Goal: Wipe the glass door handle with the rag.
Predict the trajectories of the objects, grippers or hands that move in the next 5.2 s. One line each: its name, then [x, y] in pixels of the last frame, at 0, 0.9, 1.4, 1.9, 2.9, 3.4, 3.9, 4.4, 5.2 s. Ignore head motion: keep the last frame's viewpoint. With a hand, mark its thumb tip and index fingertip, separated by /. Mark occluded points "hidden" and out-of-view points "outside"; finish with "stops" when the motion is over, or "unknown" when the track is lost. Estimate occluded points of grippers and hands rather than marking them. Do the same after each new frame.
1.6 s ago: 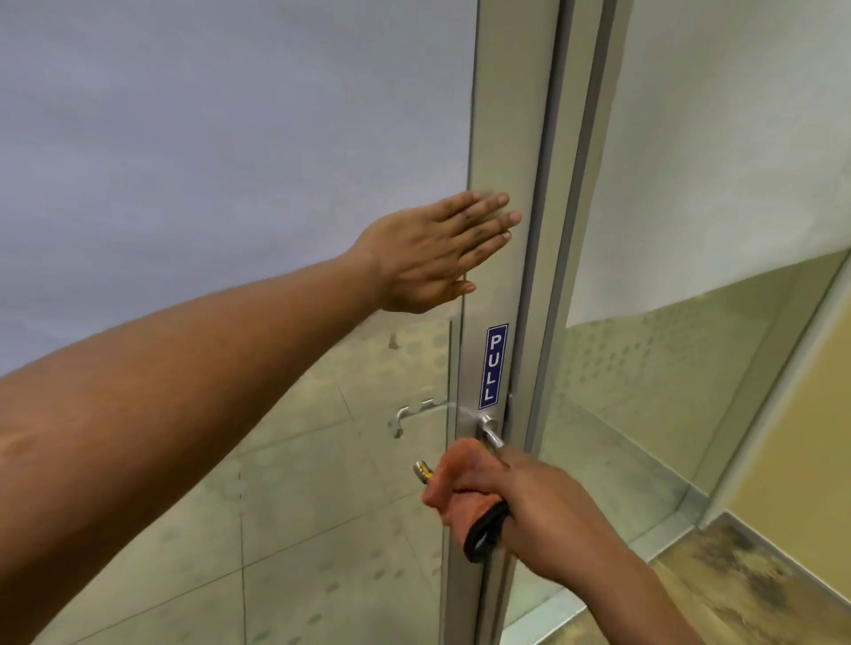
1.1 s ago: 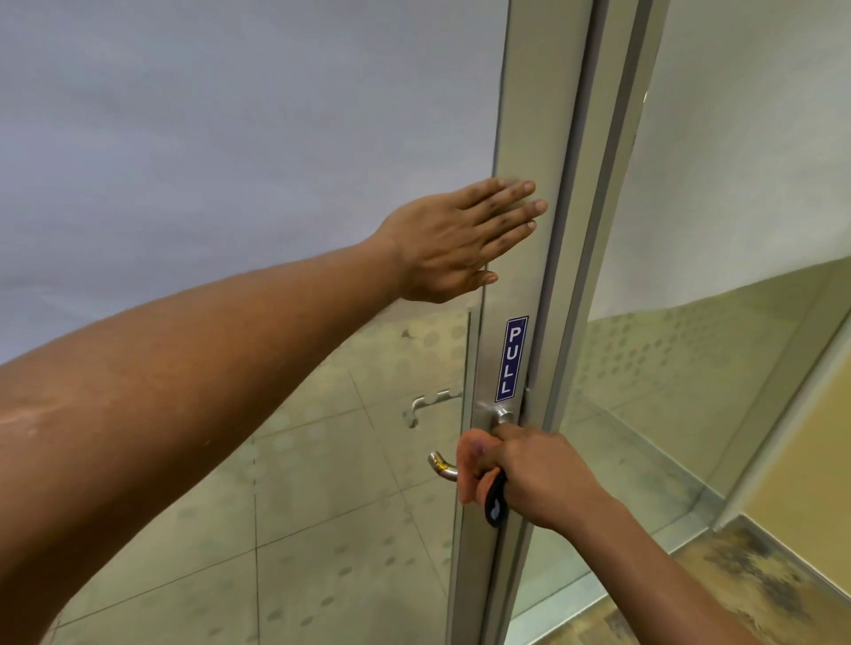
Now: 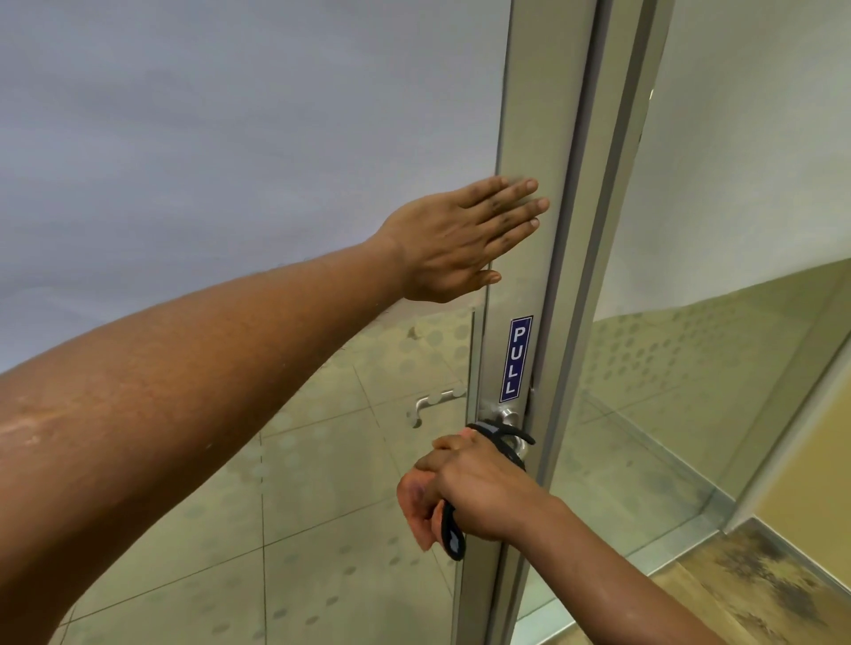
orange rag with black trim: [425, 503] [531, 518] [476, 499] [450, 535] [526, 443] [456, 527] [454, 462] [469, 488] [538, 479]
right hand: [440, 509]/[418, 509] [538, 504]/[538, 480] [490, 489]/[477, 463] [463, 529]/[439, 506] [514, 430]/[503, 428] [438, 464]/[448, 480] [463, 450]/[444, 440] [459, 502]/[436, 470] [525, 449]/[518, 436]

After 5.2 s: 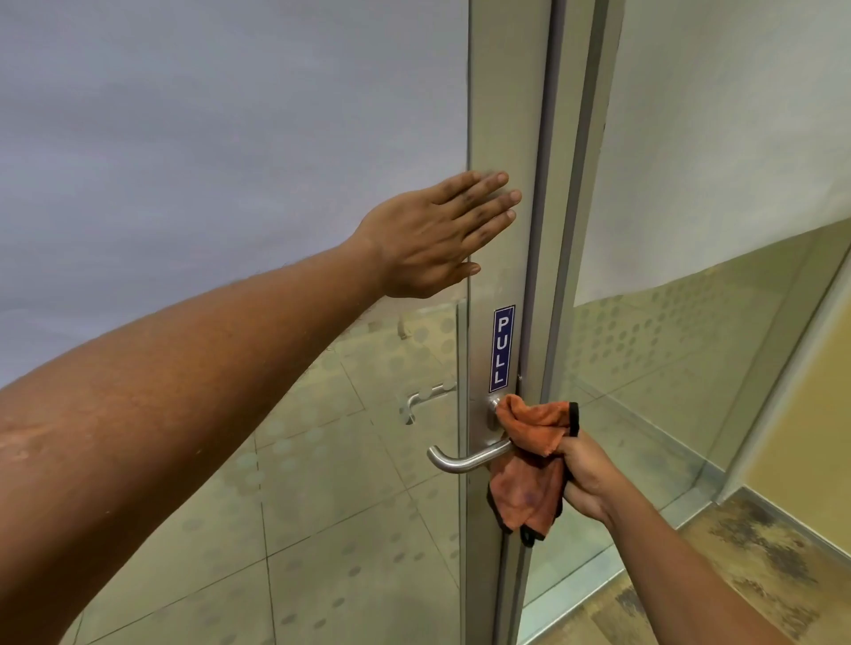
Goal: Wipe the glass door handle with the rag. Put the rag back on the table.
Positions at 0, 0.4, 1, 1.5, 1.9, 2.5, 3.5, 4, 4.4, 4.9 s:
orange rag with black trim: [531, 463] [516, 496] [532, 506] [563, 437] [569, 407] [603, 435] outside outside hidden hidden
left hand: [485, 264]/[519, 203] [484, 264]/[518, 201] [485, 266]/[518, 200] [488, 263]/[518, 197] [500, 317]/[520, 254] [511, 361]/[521, 303] outside outside unknown
right hand: [516, 435]/[509, 423] [523, 462]/[506, 456] [542, 473]/[517, 457] [578, 404]/[569, 389] [600, 369]/[574, 364] [646, 397]/[611, 380] outside unknown

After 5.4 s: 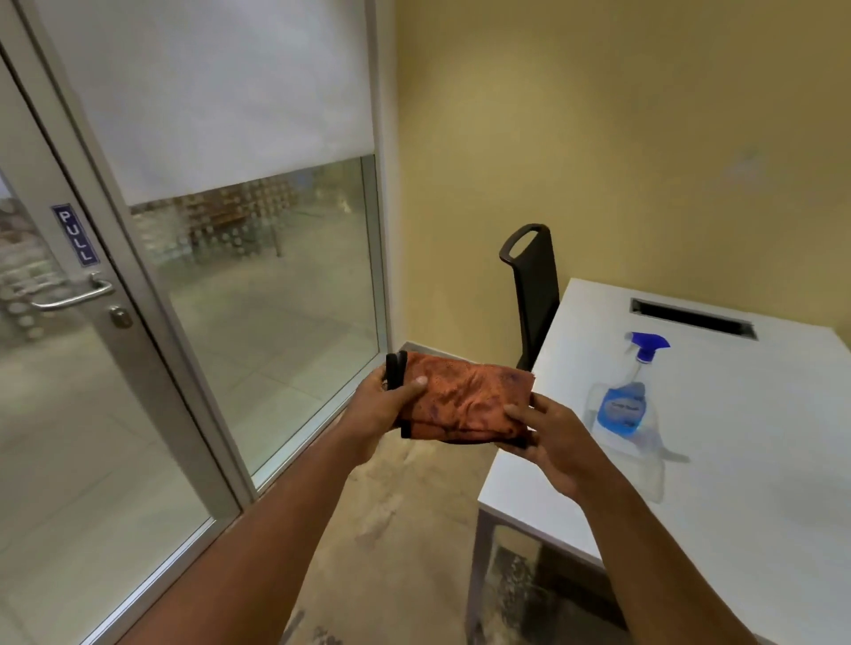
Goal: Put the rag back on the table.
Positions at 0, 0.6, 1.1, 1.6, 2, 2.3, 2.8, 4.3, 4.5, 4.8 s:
orange rag with black trim: [463, 398] [584, 393] [635, 373] [627, 372] [616, 375] [619, 383] [637, 401] [623, 430] [620, 434] [617, 439]
left hand: [426, 379]/[416, 370] [549, 374]/[551, 371] [629, 355]/[641, 366] [640, 364]/[629, 362] [632, 345]/[621, 350] [643, 353]/[629, 353] [617, 388]/[601, 386] [632, 440]/[618, 430] [623, 447]/[617, 432] [625, 448]/[611, 442]
right hand: [507, 404]/[502, 391] [625, 384]/[628, 378] [637, 365]/[641, 351] [643, 380]/[627, 366] [642, 358]/[654, 347] [639, 364]/[632, 359] [663, 387]/[655, 396] [625, 432]/[615, 423] [603, 436]/[611, 425] [611, 447]/[617, 426]

